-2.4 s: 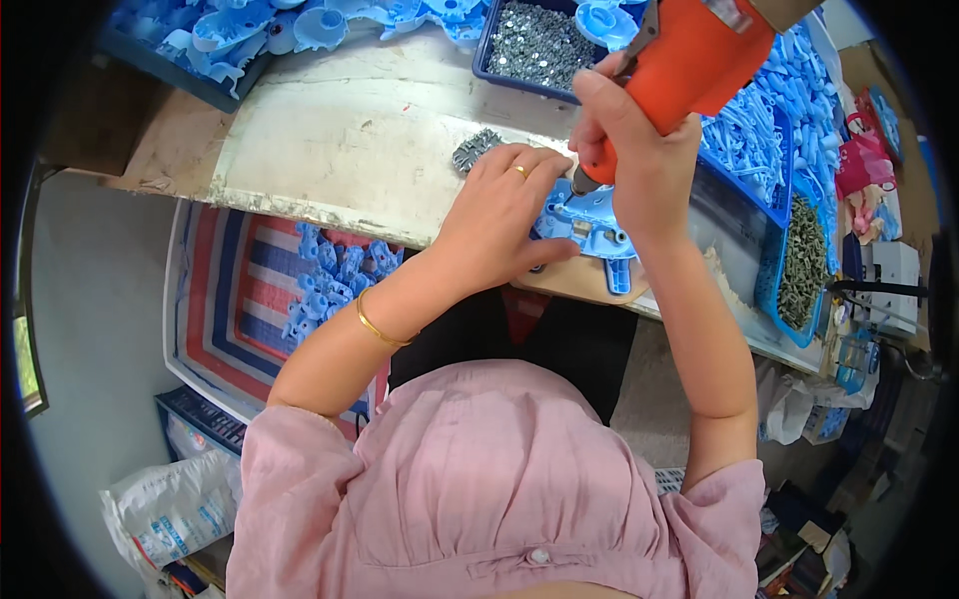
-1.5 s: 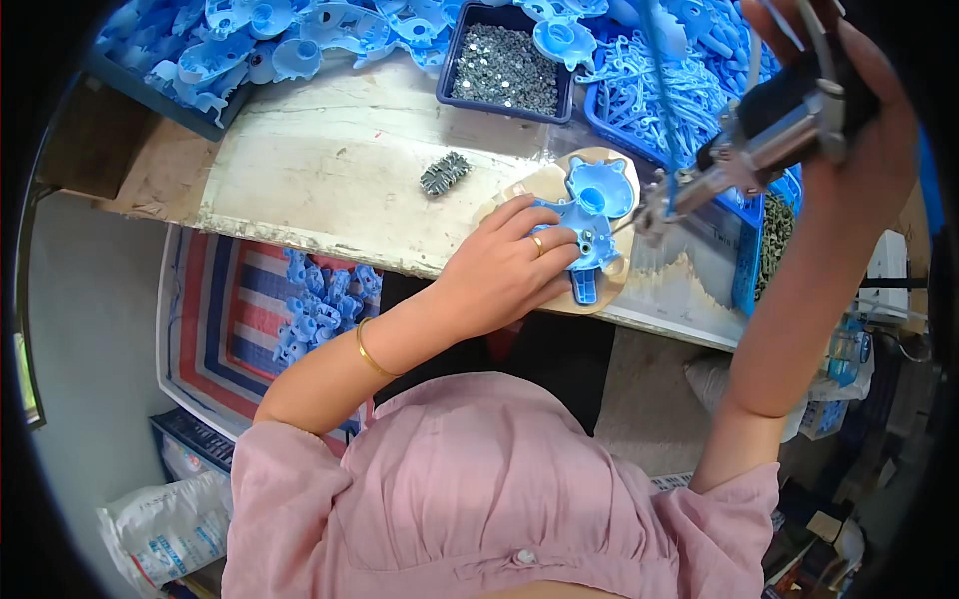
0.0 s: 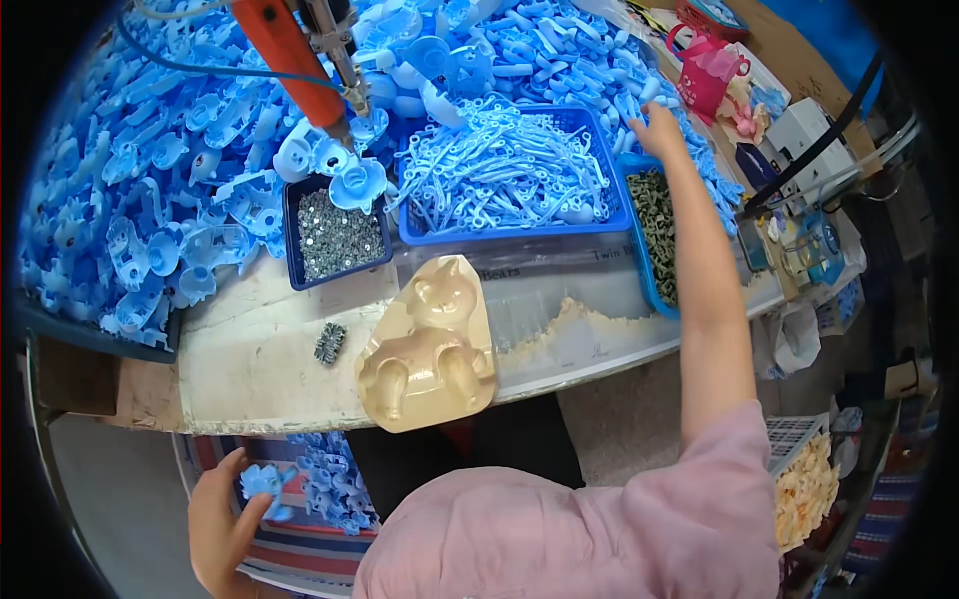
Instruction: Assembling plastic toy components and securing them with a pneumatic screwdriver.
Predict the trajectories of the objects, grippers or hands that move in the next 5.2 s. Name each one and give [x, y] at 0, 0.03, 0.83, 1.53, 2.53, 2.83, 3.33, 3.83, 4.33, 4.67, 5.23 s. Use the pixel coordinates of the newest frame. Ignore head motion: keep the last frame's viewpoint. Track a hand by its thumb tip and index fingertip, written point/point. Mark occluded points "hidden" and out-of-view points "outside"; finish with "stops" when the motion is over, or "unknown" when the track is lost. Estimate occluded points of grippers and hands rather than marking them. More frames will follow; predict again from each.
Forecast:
blue toy animal shell: hidden hidden hidden hidden hidden hidden hidden hidden [289, 109] [319, 274] [420, 343]
blue toy front leg: hidden hidden [471, 339] [448, 348] [426, 360] [417, 365] [469, 366] [463, 368] [456, 369] [468, 387] [468, 387]
blue toy hind leg: hidden hidden hidden hidden hidden [612, 49] [487, 210] [402, 394] [383, 394] stops
left hand: [264, 503]/[242, 465] [271, 499]/[246, 456] [473, 360]/[468, 329] [442, 380]/[448, 336] [423, 387]/[421, 353] [420, 404]/[401, 365] [485, 410]/[473, 371] [326, 328]/[313, 305] [289, 127]/[283, 124] [299, 333]/[301, 317] [412, 404]/[381, 335]
right hand: [627, 120]/[639, 109] [624, 122]/[636, 111] [624, 120]/[621, 116] [559, 65]/[548, 45] [597, 66]/[597, 38] [617, 51]/[622, 42] [521, 176]/[497, 187] [412, 374]/[392, 358] [407, 359]/[398, 350] [397, 331]/[371, 310] [455, 385]/[429, 368]

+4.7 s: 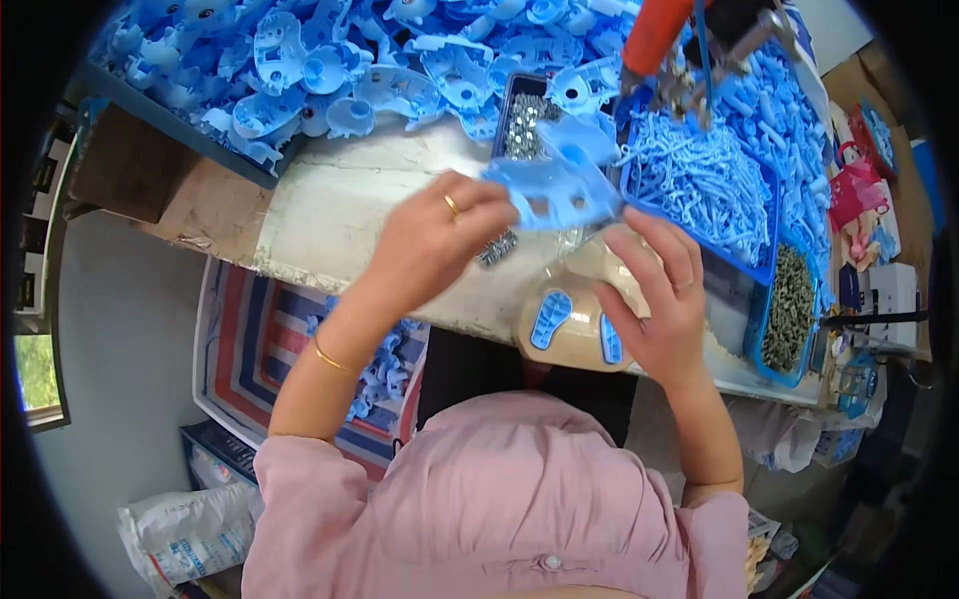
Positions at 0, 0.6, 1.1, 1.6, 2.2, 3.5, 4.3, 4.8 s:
blue toy animal shell: [557, 183] [590, 288] [592, 292] [604, 300] [604, 288] [604, 288] [604, 288] [593, 298]
thin blue plastic link: hidden hidden hidden hidden [743, 244] [631, 325] [611, 318] [587, 297]
small metal spring: hidden hidden hidden hidden hidden [657, 317] [631, 317] [618, 304]
left hand: [492, 224]/[512, 211] [543, 337]/[560, 263] [541, 334]/[563, 261] [556, 330]/[587, 279] [622, 298]/[629, 289] [638, 326]/[629, 318] [616, 334]/[612, 312] [565, 305]/[572, 265]
right hand: [607, 274]/[607, 247] [591, 336]/[580, 311] [596, 347]/[581, 315] [726, 227]/[726, 214] [751, 248]/[743, 236] [660, 317]/[652, 308] [631, 327]/[629, 308] [616, 304]/[621, 281]

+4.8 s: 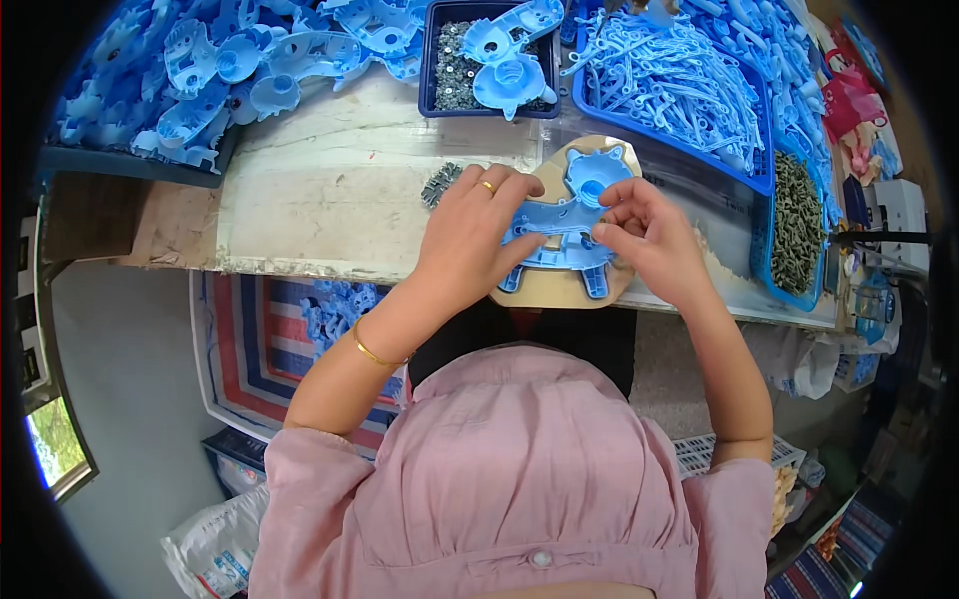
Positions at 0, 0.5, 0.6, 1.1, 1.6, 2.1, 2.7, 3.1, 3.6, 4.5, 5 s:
orange power screwdriver: outside outside outside outside outside outside [696, 34] [681, 44] [639, 84] [649, 42] outside
blue toy animal shell: [562, 228] [561, 227] [564, 226] [544, 261] [547, 234] [547, 234] [547, 234] [547, 234] [538, 241] [547, 234] [571, 235]
small metal spring: [596, 232] hidden hidden hidden [579, 244] [579, 244] [579, 244] [579, 244] hidden hidden hidden
small silver screw: hidden hidden hidden hidden hidden [478, 89] [553, 187] [556, 204] hidden hidden hidden
left hand: [535, 240]/[535, 194] [532, 239]/[524, 235] [533, 238]/[522, 238] [537, 228]/[530, 215] [462, 91]/[453, 89] [476, 98]/[472, 90] [547, 202]/[540, 191] [547, 219]/[543, 203] [536, 263]/[525, 192] [538, 259]/[517, 177] [559, 269]/[555, 234]
right hand: [596, 232]/[599, 206] [592, 250]/[590, 236] [599, 229]/[601, 218] [513, 29]/outside outside outside [558, 63]/[559, 16] [535, 94]/[537, 38] [503, 149]/[511, 109] [511, 123]/[520, 81] unknown

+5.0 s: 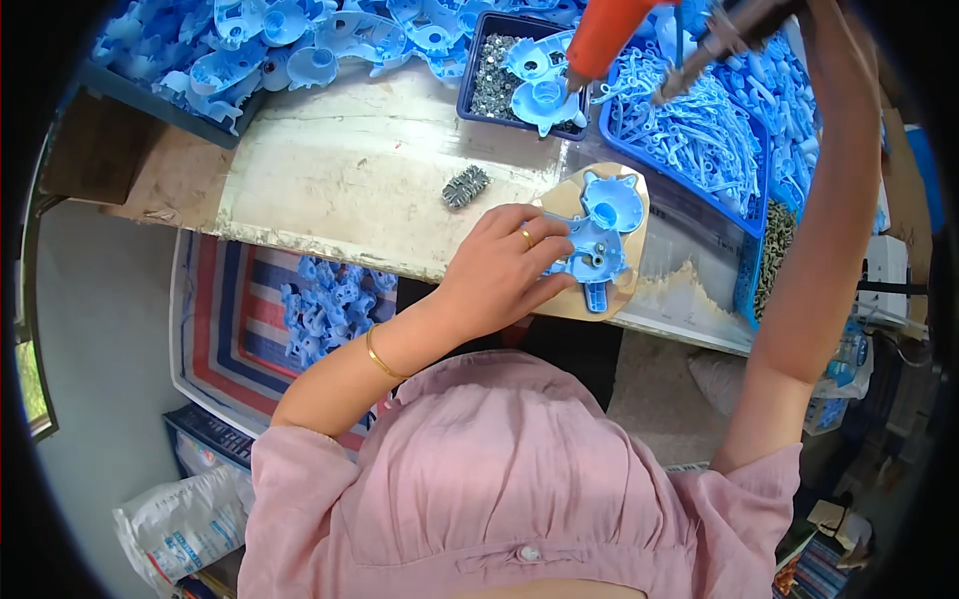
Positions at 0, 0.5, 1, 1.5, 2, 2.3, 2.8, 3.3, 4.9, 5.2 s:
black pneumatic screwdriver: hidden [788, 158] [812, 164] outside stops
blue toy animal shell: [590, 247] [598, 243] [602, 240] [380, 295] hidden hidden hidden hidden hidden hidden
blue toy front leg: [596, 297] [596, 297] [596, 297] [359, 363] hidden hidden hidden hidden hidden hidden
blue toy hind leg: hidden hidden hidden hidden [779, 164] [697, 232] [599, 241] [589, 229] [519, 262] [519, 262]
left hand: [564, 280]/[566, 248] [586, 286]/[582, 265] [575, 290]/[577, 275] [335, 356]/[331, 320] [560, 295]/[602, 251] [628, 281]/[669, 256] [550, 297]/[573, 273] [547, 281]/[565, 256] [537, 137]/[539, 121] [502, 117]/[496, 105]

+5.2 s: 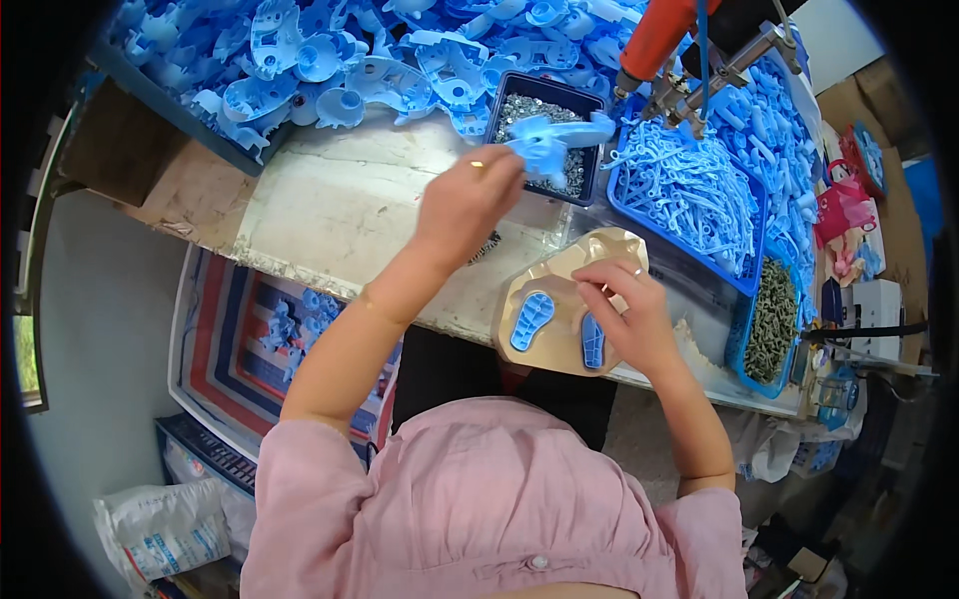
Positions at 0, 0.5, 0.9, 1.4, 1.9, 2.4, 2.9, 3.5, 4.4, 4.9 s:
orange power screwdriver: [659, 36] [659, 36] [659, 36] [659, 36] [719, 29] [703, 21] [684, 7] [682, 19] [702, 70] [702, 70]
blue toy animal shell: [551, 141] [620, 270] [578, 293] [571, 302] [586, 304] [592, 303] [593, 298] [593, 301] [579, 305] [580, 300]
left hand: [519, 181]/[515, 169] [493, 249]/[501, 215] [530, 334]/[549, 260] [527, 339]/[548, 267] [537, 333]/[554, 271] [547, 332]/[557, 279] [550, 335]/[561, 280] [548, 336]/[559, 287] [567, 328]/[586, 298] [636, 300]/[666, 252]
right hand: [584, 292]/[581, 278] [611, 334]/[628, 285] [572, 341]/[565, 318] [579, 324]/[568, 296] [648, 50]/[743, 28] outside outside outside [729, 228]/[731, 219] [680, 297]/[683, 274]

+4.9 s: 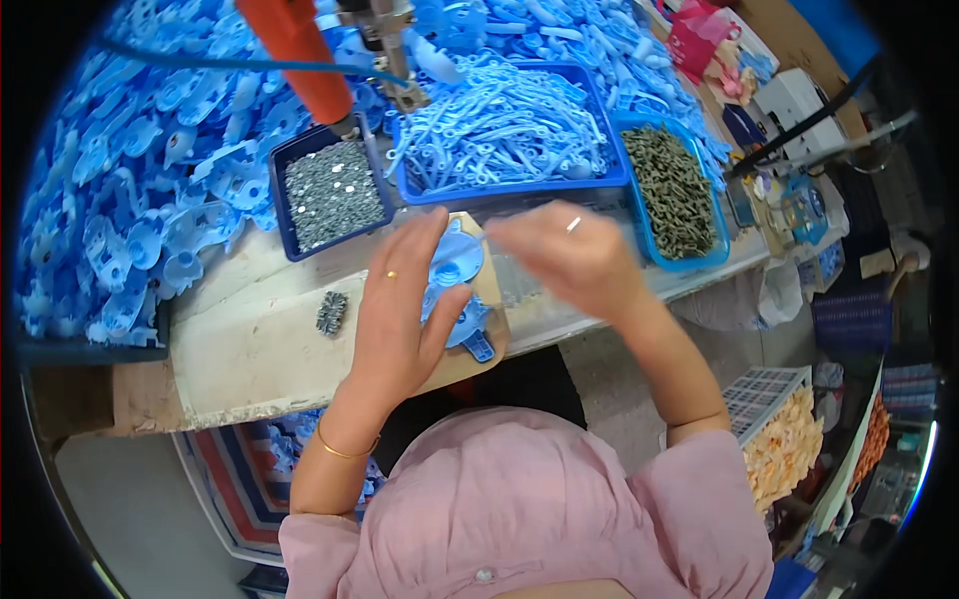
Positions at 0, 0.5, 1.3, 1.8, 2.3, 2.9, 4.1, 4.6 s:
orange power screwdriver: [300, 52] [300, 52] [300, 52] [300, 52] [300, 52] hidden [292, 102] [340, 98]
blue toy animal shell: [457, 299] [457, 299] [457, 299] [457, 299] [446, 309] [445, 313] [426, 319] [426, 319]
thin blue plastic link: [477, 237] [452, 283] [443, 320] [447, 328] [430, 311] [435, 316] [419, 324] [419, 324]
small metal spring: hidden hidden [453, 302] [453, 319] [452, 311] [457, 321] [407, 339] [407, 339]
left hand: [462, 285]/[453, 224] [449, 292]/[462, 273] [452, 314]/[444, 308] [457, 329]/[435, 312] [428, 338]/[396, 286] [416, 334]/[403, 314] [338, 217]/[325, 217] [347, 207]/[332, 206]
right hand: [516, 247]/[495, 228] [672, 186]/[672, 175] [479, 293]/[465, 286] [466, 303]/[461, 305] [465, 300]/[453, 269] [471, 312]/[457, 290] [258, 100]/outside [298, 149]/[314, 64]

